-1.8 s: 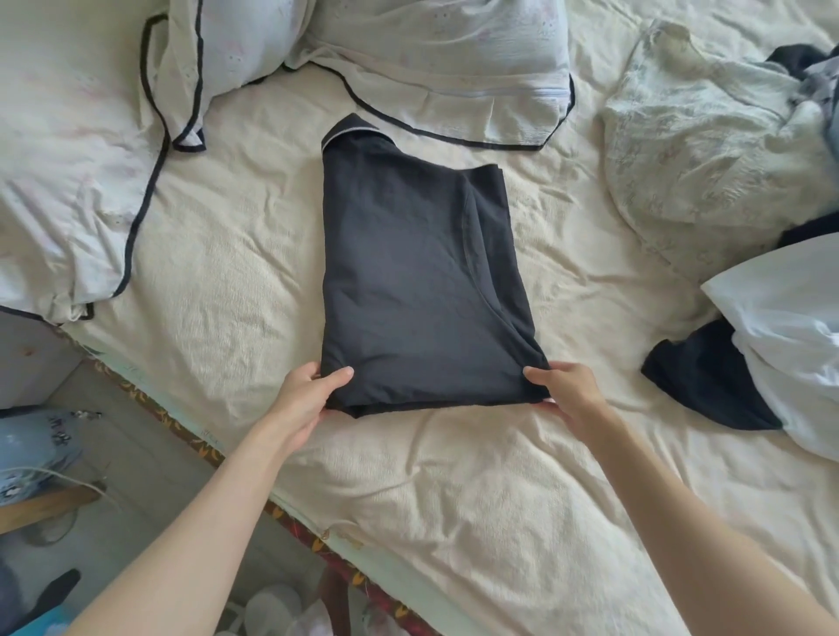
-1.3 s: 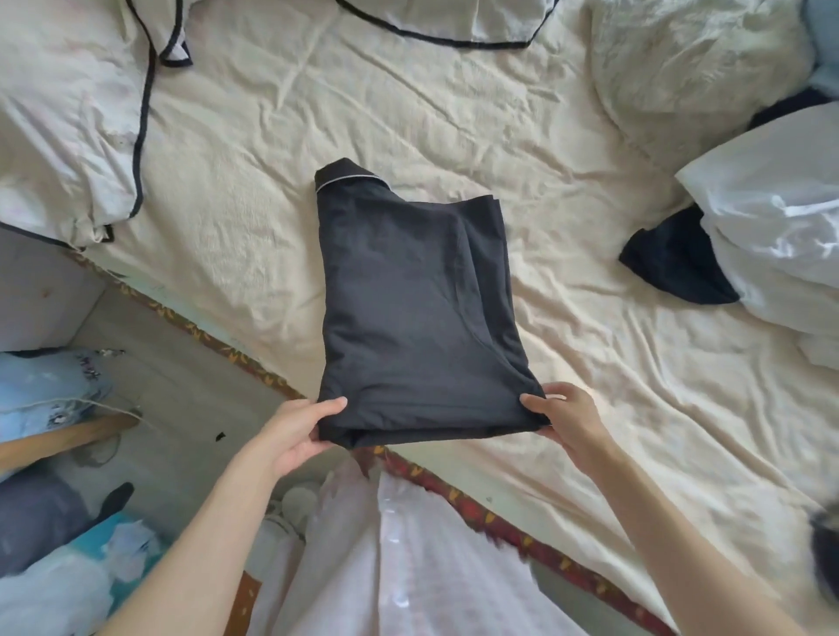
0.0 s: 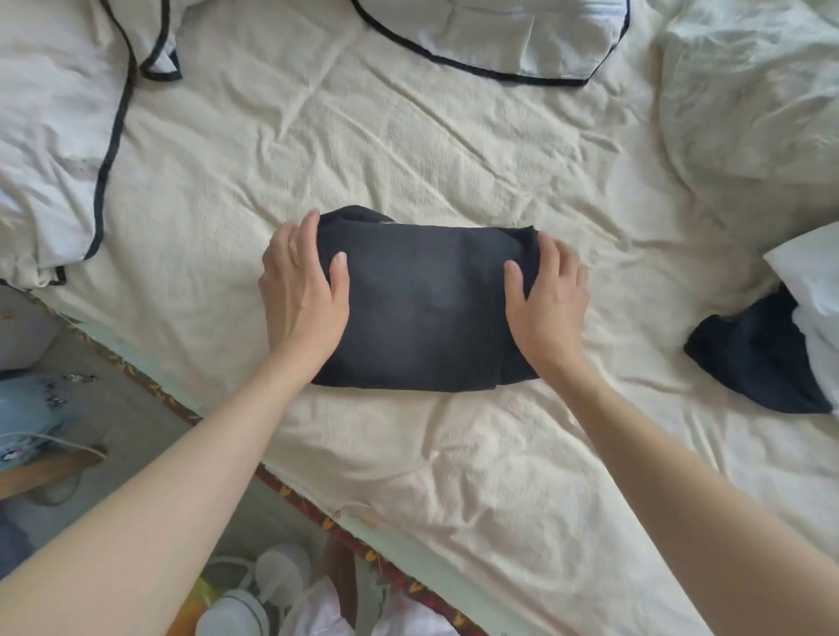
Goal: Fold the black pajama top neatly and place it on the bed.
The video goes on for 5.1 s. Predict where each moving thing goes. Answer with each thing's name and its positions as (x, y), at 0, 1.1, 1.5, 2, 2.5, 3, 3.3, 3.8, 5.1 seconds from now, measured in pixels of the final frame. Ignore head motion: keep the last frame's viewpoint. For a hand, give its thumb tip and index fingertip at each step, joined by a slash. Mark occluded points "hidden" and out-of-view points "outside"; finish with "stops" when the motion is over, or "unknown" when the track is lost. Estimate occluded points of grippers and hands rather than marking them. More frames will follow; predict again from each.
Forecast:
black pajama top: (426, 304) (434, 319) (642, 624) outside outside outside outside outside outside
left hand: (335, 254)/(310, 215) (334, 287)/(331, 288) (556, 560)/(562, 547) unknown
right hand: (514, 261)/(543, 234) (556, 297)/(558, 295) outside unknown

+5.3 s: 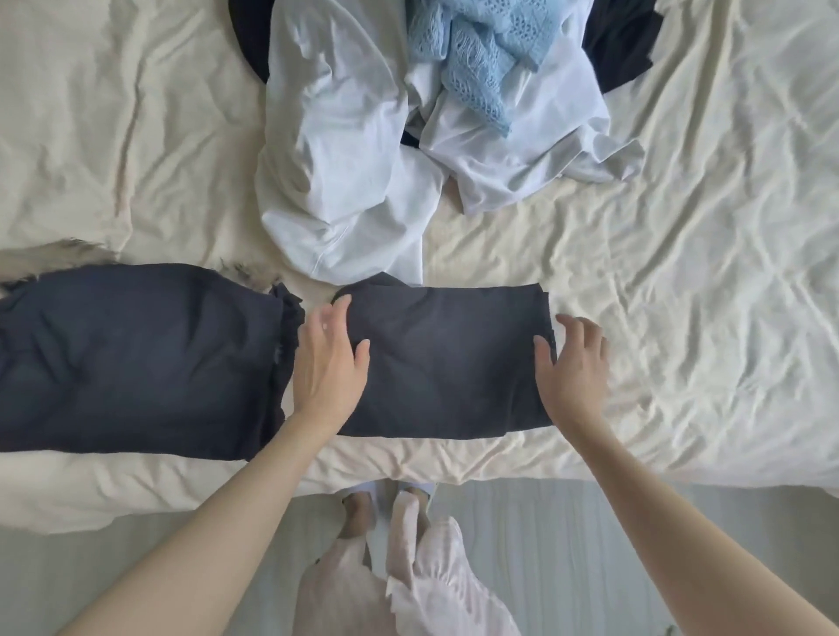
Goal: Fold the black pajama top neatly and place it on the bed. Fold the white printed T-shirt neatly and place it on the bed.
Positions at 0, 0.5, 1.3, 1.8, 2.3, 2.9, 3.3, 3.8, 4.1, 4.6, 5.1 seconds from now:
black pajama top: (446, 359) (442, 361) (432, 330) stops
white printed T-shirt: (338, 151) (338, 151) (338, 151) (338, 151) (338, 151) (338, 151) (338, 151) (338, 151) (338, 151) (338, 151) (356, 124)
left hand: (367, 340)/(346, 297) (417, 383)/(414, 320) outside outside unknown
right hand: (542, 340)/(560, 318) (464, 372)/(475, 316) outside unknown

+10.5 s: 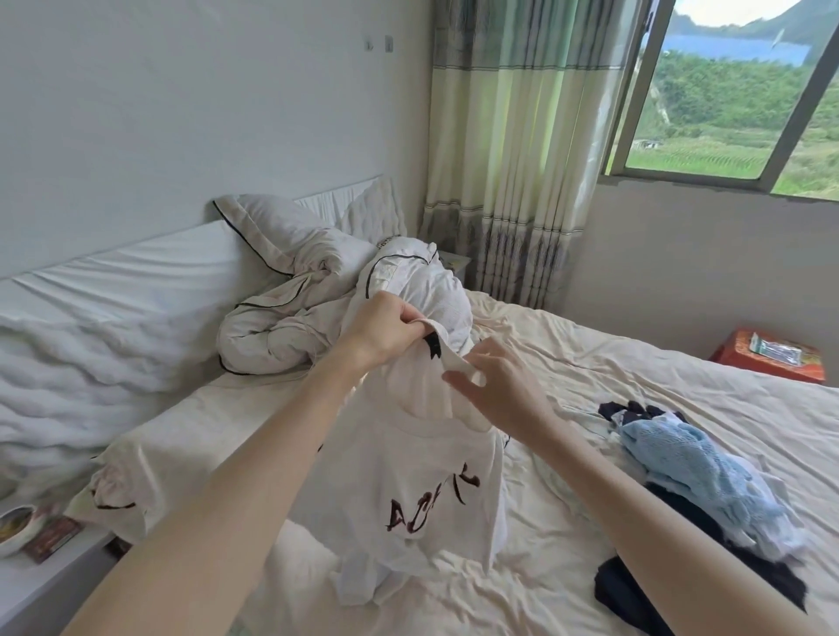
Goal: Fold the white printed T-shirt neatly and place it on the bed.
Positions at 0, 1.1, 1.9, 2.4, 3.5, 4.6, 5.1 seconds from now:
white printed T-shirt: (413, 479) (421, 361) (428, 354) (437, 439) outside (406, 543) (406, 552)
left hand: (425, 322)/(421, 338) (342, 164)/(332, 179) (297, 149)/(288, 172) (293, 277)/(287, 292) unknown
right hand: (443, 372)/(453, 373) (534, 156)/(551, 189) (552, 137)/(578, 176) (546, 275)/(555, 292) outside (452, 422)/(458, 425) (446, 446)/(452, 450)

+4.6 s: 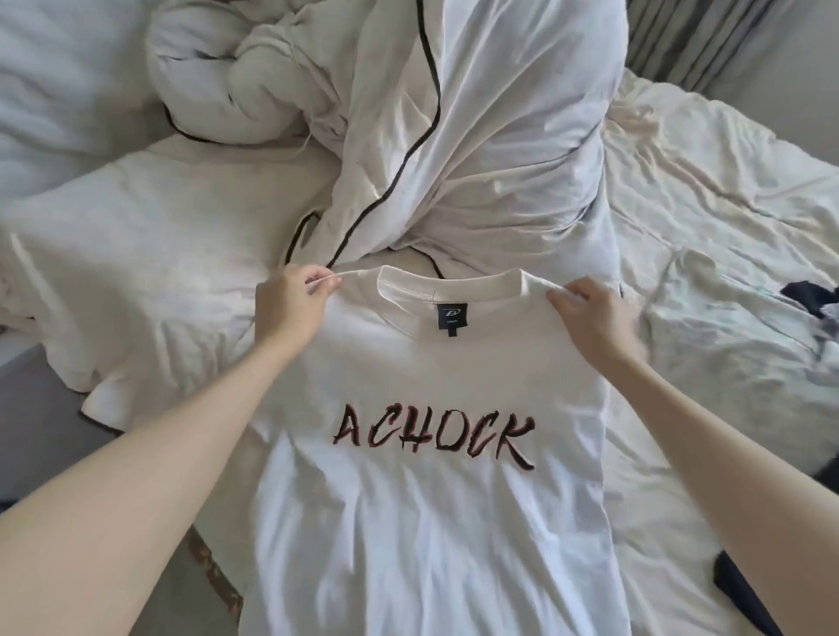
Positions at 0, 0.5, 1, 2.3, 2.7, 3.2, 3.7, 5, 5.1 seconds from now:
white printed T-shirt: (433, 479) (430, 449) (424, 458) (386, 479) (389, 490) (336, 472) (301, 459) (364, 479) (362, 473)
left hand: (335, 275)/(331, 279) (364, 298)/(356, 300) (336, 348)/(338, 331) (184, 361)/(180, 356) (171, 402)/(177, 399) (176, 400)/(174, 410) (132, 430)/(122, 426) (251, 452)/(233, 478) (245, 457)/(232, 481)
right hand: (556, 285)/(562, 292) (514, 309)/(522, 316) (454, 369)/(464, 345) (313, 459)/(337, 424) (310, 447)/(336, 425) (243, 317)/(266, 314) (157, 278)/(164, 282) (293, 319)/(307, 321) (298, 318)/(302, 324)

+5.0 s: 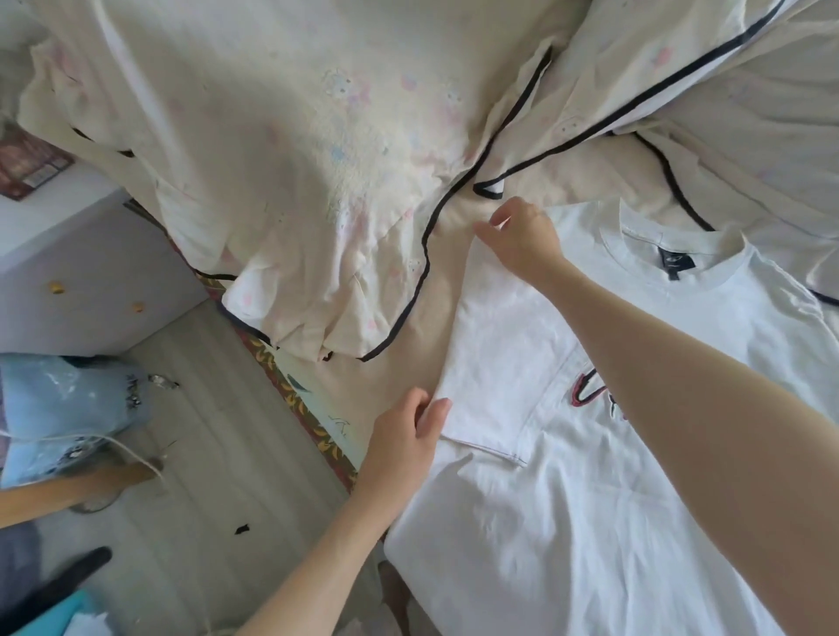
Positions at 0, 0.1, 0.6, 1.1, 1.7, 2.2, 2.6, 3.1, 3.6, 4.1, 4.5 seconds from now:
white printed T-shirt: (616, 466) (611, 456) (651, 465) (635, 490) (651, 496) (663, 490) (675, 496) (670, 496) (704, 490) (709, 470) (695, 474)
left hand: (446, 396)/(429, 427) (437, 401)/(424, 429) (457, 415)/(464, 376) (567, 432)/(573, 376) (675, 470)/(688, 411) (671, 467)/(684, 409) (664, 458)/(681, 409) (671, 356)/(672, 352) (817, 338)/(809, 343) (837, 333)/(824, 328) (791, 349)/(755, 340)
right hand: (481, 217)/(493, 222) (484, 216)/(485, 225) (518, 349)/(525, 307) (691, 504)/(704, 465) (830, 447)/outside outside outside (750, 573)/(749, 542) outside outside (813, 514)/(803, 507)

